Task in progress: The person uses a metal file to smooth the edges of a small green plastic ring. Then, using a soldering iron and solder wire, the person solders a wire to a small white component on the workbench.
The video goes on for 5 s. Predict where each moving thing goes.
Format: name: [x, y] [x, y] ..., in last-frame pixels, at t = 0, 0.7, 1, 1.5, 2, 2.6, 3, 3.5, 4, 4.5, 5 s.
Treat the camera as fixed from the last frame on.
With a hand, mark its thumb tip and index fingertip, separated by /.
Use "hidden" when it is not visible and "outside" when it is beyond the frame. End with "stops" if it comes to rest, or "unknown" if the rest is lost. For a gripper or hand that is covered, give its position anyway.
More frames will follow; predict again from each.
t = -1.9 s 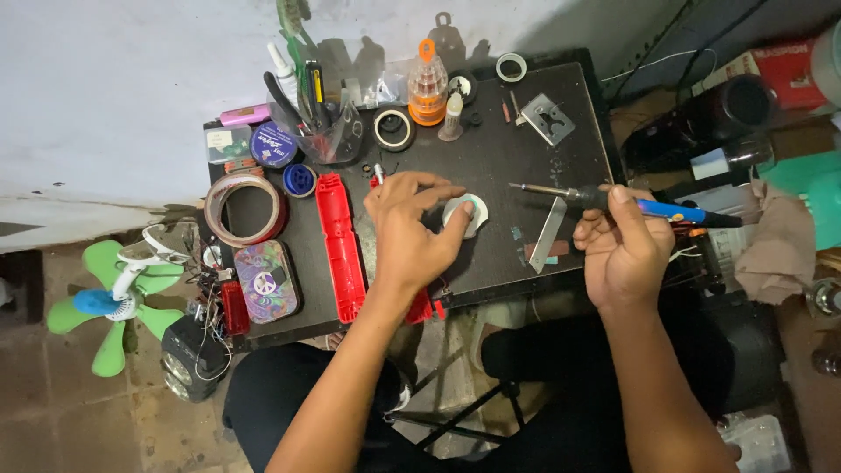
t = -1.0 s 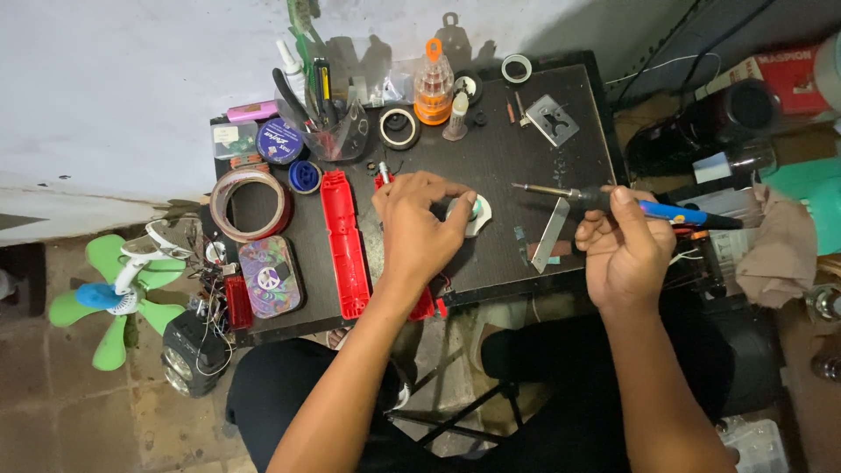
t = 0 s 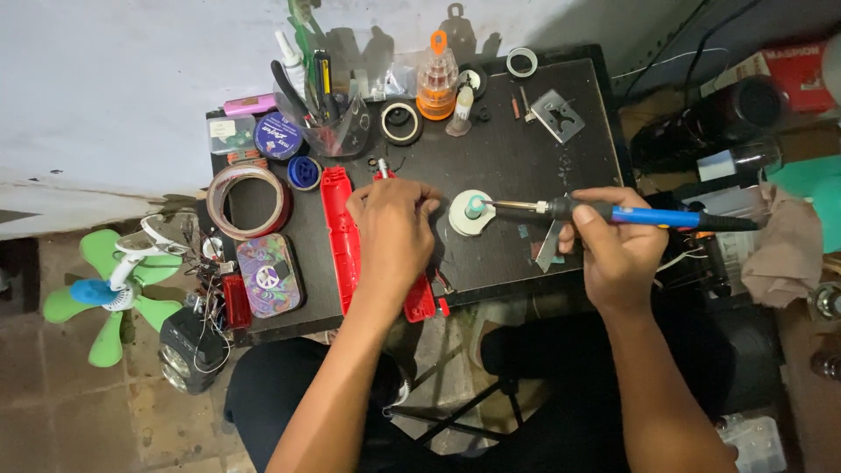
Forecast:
blue-handled soldering iron: [612, 214] [611, 214] [610, 216] [608, 217] [608, 219] [607, 220] [608, 222] [607, 222] [635, 209] [639, 190] [643, 191]
left hand: [436, 202]/[435, 204] [481, 216]/[474, 194] [477, 213]/[472, 195] [477, 212]/[471, 195] [478, 213]/[472, 195] [479, 212]/[472, 195] [478, 213]/[472, 196] [478, 213]/[472, 196] [485, 214]/[473, 197] [441, 189]/[435, 168] [432, 201]/[430, 186]
right hand: [574, 208]/[572, 194] [566, 206]/[566, 197] [566, 208]/[565, 200] [564, 210]/[564, 201] [565, 210]/[565, 201] [565, 210]/[566, 202] [565, 212]/[565, 205] [565, 212]/[566, 204] [602, 202]/[603, 196] [647, 184]/[619, 184] [661, 180]/[634, 194]

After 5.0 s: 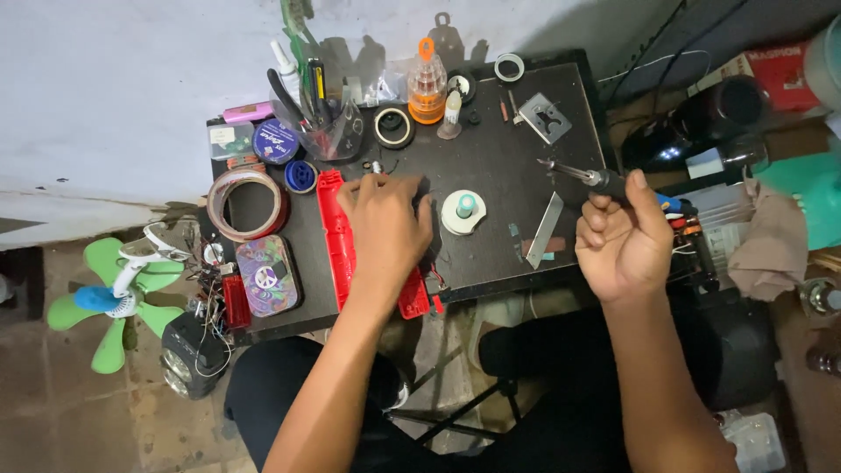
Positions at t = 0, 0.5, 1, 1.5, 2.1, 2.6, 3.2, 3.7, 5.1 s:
blue-handled soldering iron: [623, 187] [627, 190] [640, 191] [631, 198] [604, 208] [593, 211] [593, 234] [576, 234] [569, 235]
thin solder wire: hidden hidden hidden [417, 170] [455, 188] [456, 189] stops
left hand: [424, 201]/[421, 186] [416, 180]/[414, 169] [412, 203]/[405, 188] [398, 185]/[403, 176] [443, 189]/[442, 188] [442, 189]/[441, 191] [452, 189]/[448, 193] stops
right hand: [639, 176]/[614, 190] [642, 178]/[623, 193] [657, 179]/[632, 200] [633, 187]/[609, 187] [582, 199]/[574, 192] [572, 199]/[566, 196] [570, 217]/[570, 212] [548, 218]/[552, 215] [541, 219]/[547, 215]

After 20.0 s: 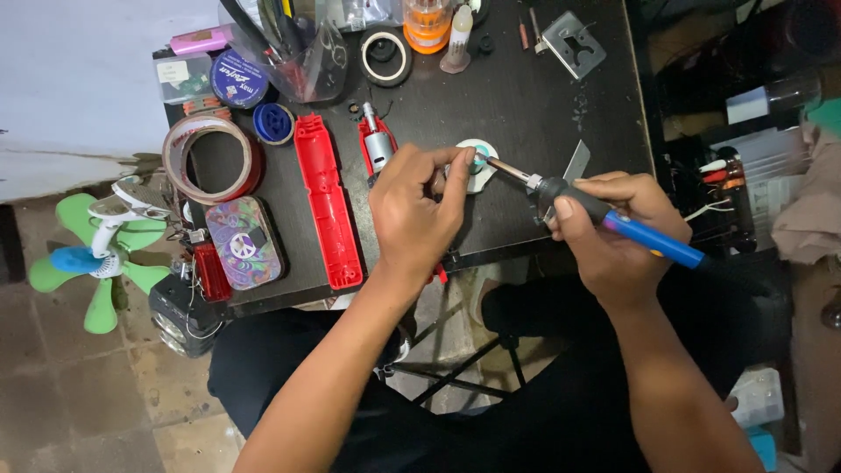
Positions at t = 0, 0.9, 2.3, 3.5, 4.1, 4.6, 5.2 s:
blue-handled soldering iron: [599, 215] [597, 215] [618, 203] [661, 154] [639, 186] [618, 206] [607, 210]
left hand: [465, 152]/[463, 161] [467, 153]/[465, 162] [465, 154]/[459, 147] [450, 168]/[449, 160] [458, 162]/[458, 157] stops
right hand: [561, 192]/[575, 187] [555, 192]/[576, 181] [582, 180]/[589, 176] [695, 129]/[647, 156] [603, 178]/[601, 154] [579, 186]/[590, 172] [569, 188]/[578, 179]

